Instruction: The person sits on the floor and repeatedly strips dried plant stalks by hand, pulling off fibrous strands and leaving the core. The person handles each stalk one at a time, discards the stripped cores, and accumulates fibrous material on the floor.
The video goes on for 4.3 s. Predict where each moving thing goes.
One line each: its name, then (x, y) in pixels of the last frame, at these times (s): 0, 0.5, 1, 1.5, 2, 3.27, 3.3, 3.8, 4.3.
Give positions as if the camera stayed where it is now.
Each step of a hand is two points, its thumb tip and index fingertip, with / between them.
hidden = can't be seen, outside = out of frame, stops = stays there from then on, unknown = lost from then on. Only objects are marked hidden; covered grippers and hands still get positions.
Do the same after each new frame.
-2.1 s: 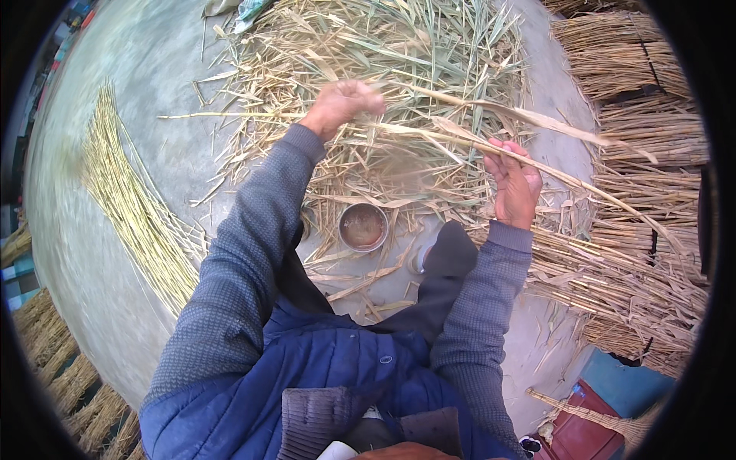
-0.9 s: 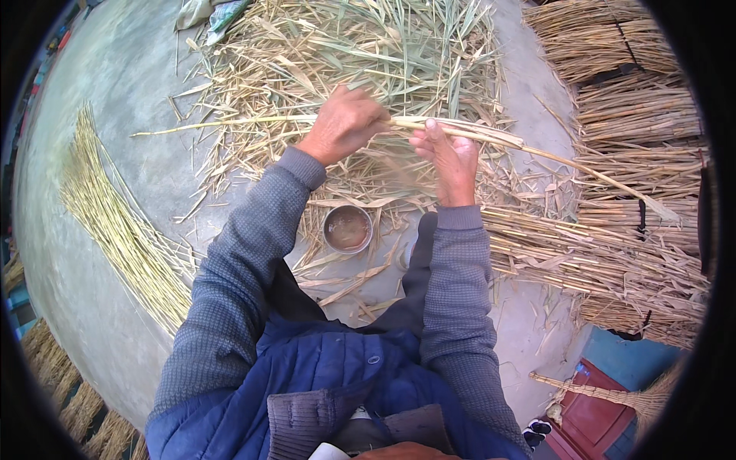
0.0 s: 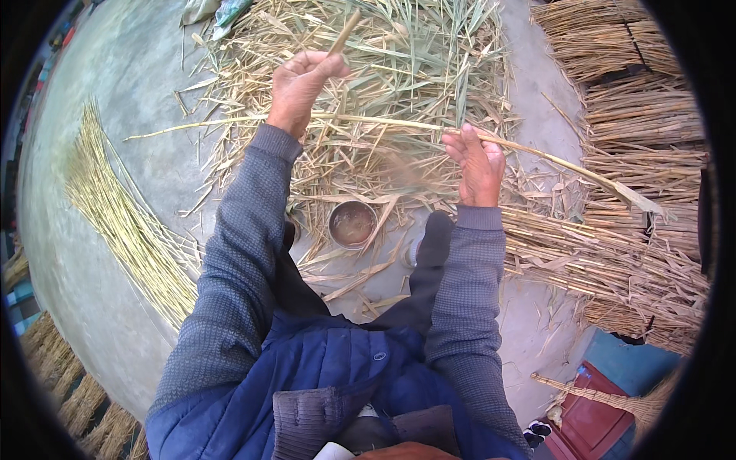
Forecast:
long dried reed stalk: (403, 123) (387, 118) (384, 119) (391, 109) (394, 116) (403, 115) (403, 117) (390, 105) (377, 112)
long tan leaf strip: hidden hidden hidden hidden (501, 134) (403, 35) (397, 49) hidden hidden
long pale leaf strip: hidden hidden hidden hidden hidden hidden hidden (523, 149) (498, 141)
left hand: (348, 70)/(342, 73) (365, 127)/(360, 111) (331, 73)/(326, 74) (342, 110)/(333, 102) (405, 126)/(398, 119) (308, 70)/(300, 68) (313, 77)/(300, 71) (370, 111)/(362, 104) (404, 125)/(399, 115)
right hand: (467, 124)/(463, 126) (471, 122)/(467, 122) (472, 124)/(469, 121) (491, 124)/(489, 120) (462, 126)/(456, 120) (487, 134)/(478, 135) (481, 132)/(472, 134) (458, 129)/(460, 115) (462, 129)/(457, 121)

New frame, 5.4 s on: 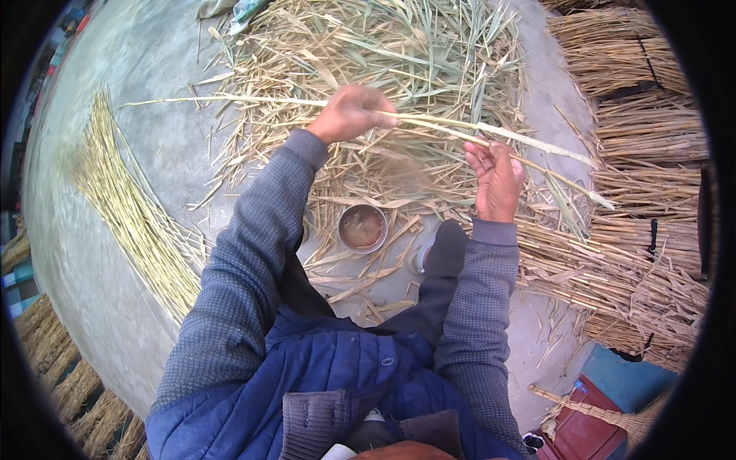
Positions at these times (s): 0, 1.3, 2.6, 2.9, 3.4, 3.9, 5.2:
long dried reed stalk: (379, 115) (381, 113) (388, 109) (393, 109) (382, 104) (359, 119) (388, 114)
left hand: (392, 124)/(387, 118) (416, 132)/(412, 119) (412, 118)/(407, 112) (403, 114)/(400, 112) (395, 106)/(388, 103) (402, 126)/(394, 122) (430, 132)/(422, 125)
right hand: (495, 143)/(486, 141) (495, 142)/(487, 140) (505, 144)/(498, 137) (503, 140)/(497, 136) (512, 140)/(508, 138) (503, 154)/(505, 147) (536, 157)/(531, 151)

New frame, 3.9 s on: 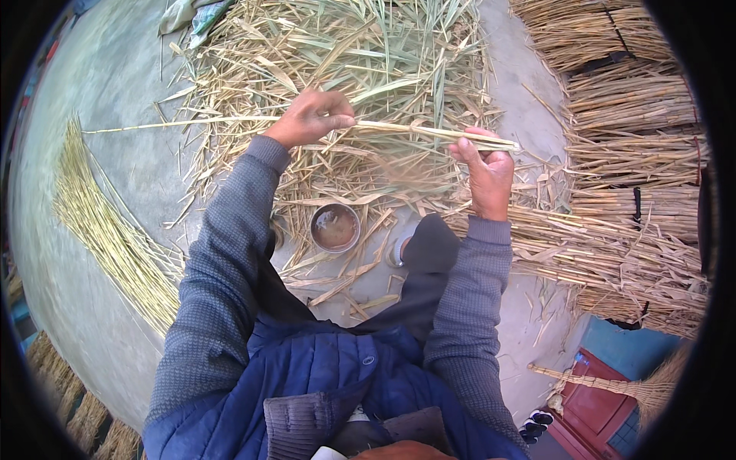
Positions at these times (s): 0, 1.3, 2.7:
long dried reed stalk: (311, 120) (339, 111) (260, 94)
left hand: (355, 122)/(348, 118) (385, 124)/(376, 118) (350, 105)/(337, 100)
right hand: (463, 138)/(466, 130) (499, 136)/(494, 131) (499, 130)/(492, 124)

